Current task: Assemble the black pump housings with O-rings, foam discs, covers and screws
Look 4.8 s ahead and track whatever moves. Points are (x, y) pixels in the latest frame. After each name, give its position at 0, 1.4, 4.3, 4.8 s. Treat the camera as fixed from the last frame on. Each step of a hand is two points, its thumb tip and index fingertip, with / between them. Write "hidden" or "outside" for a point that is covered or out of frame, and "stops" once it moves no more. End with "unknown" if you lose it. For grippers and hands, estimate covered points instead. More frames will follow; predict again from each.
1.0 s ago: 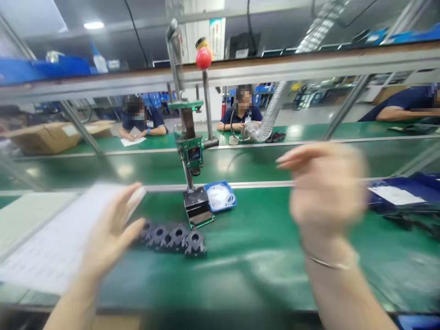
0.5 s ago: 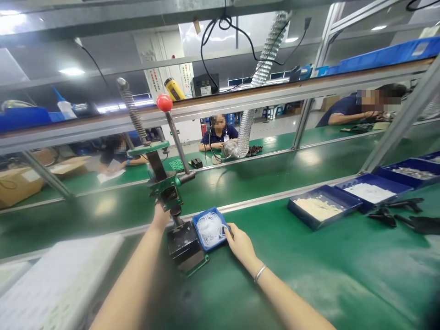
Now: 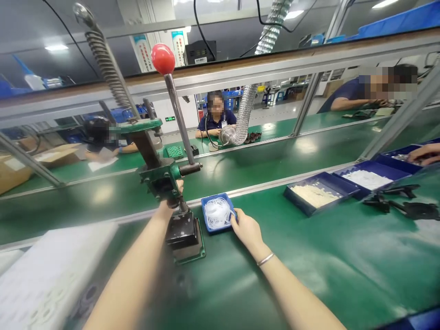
green manual lever press: hidden (162, 180) (170, 176) (170, 176)
right hand: (233, 215)/(233, 212) (233, 219)/(231, 217) outside outside

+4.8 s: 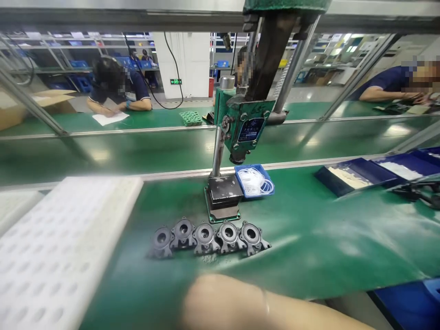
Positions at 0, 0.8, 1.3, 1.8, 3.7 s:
black pump housing: hidden hidden outside (146, 289) (153, 269)
black pump housing: hidden (230, 315) (224, 285) (190, 276) (184, 263)
right hand: (194, 324)/(188, 319) (254, 329)/(220, 299) (226, 319)/(213, 274) (192, 298)/(180, 269) unknown

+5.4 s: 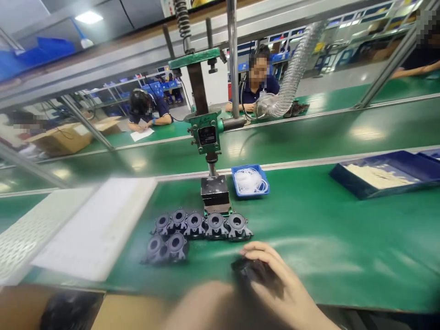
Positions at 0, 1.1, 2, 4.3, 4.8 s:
black pump housing: hidden (204, 258) (198, 246) (196, 243) (196, 243)
black pump housing: (253, 275) (235, 272) (231, 262) (221, 246) (221, 246)
left hand: outside/(235, 286) (210, 271)/(205, 258) (201, 260)/(198, 246) unknown
right hand: (256, 282)/(248, 259) (245, 283)/(233, 259) (238, 293)/(233, 260) unknown

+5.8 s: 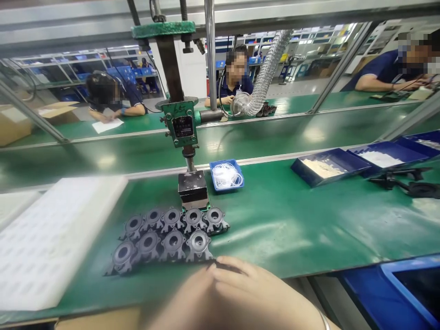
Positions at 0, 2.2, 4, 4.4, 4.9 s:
black pump housing: (223, 271) (229, 242) stops
bunch of white O-rings: hidden hidden (213, 175) (162, 233) (133, 245)
right hand: (235, 326)/(217, 288) (228, 182)/(225, 174) (212, 173)/(215, 178) (159, 236)/(163, 234) (127, 244)/(143, 239)

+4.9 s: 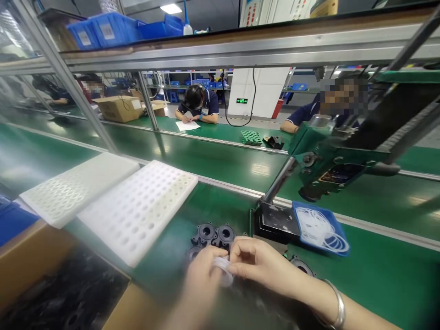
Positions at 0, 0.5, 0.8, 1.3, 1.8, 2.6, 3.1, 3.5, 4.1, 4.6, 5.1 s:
bunch of white O-rings: (223, 269) (204, 272) (203, 275) (160, 280) hidden hidden hidden (209, 278) (194, 282) (204, 282) (213, 283)
white O-ring: hidden (214, 263) (207, 248) (209, 229) (206, 231) stops
white O-ring: hidden hidden hidden hidden hidden hidden hidden (216, 268) (228, 235) stops
left hand: (218, 263)/(227, 258) (202, 259)/(209, 257) (207, 263)/(210, 261) (171, 256)/(178, 275) (202, 253)/(208, 237) (206, 257)/(212, 240) (206, 255)/(212, 239) (215, 258)/(220, 249) (204, 263)/(212, 249) (221, 255)/(229, 242) (222, 258)/(229, 243)
right hand: (228, 270)/(235, 269) (212, 252)/(225, 255) (205, 232)/(217, 241) (210, 221)/(215, 224) (208, 222)/(212, 225) (226, 233)/(212, 227) (226, 232)/(213, 226) (222, 271)/(223, 267) (231, 229)/(235, 234) (229, 227)/(231, 228) (245, 237)/(231, 229)

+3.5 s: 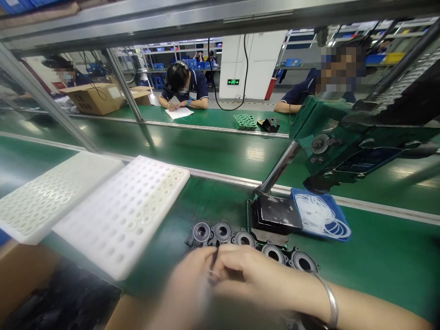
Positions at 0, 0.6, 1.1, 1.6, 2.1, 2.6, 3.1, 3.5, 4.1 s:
bunch of white O-rings: (206, 289) (188, 296) (199, 294) (210, 293) (221, 292) (242, 296) (226, 307) hidden hidden
white O-ring: (212, 276) (225, 233) stops
white O-ring: hidden hidden hidden hidden hidden (247, 281) (256, 250) (248, 243) (247, 243)
left hand: (211, 264)/(216, 252) (199, 271)/(207, 253) (218, 258)/(226, 240) (219, 259)/(227, 241) (222, 256)/(230, 244) (257, 285)/(251, 284) (237, 281)/(241, 268) (243, 278)/(248, 258) (250, 276)/(252, 255)
right hand: (219, 285)/(219, 278) (227, 228)/(232, 233) (225, 224)/(228, 224) (243, 235)/(228, 226) (253, 245)/(239, 235) (254, 285)/(260, 281) (260, 241)/(262, 246) (252, 234)/(255, 238) (271, 256)/(254, 242)

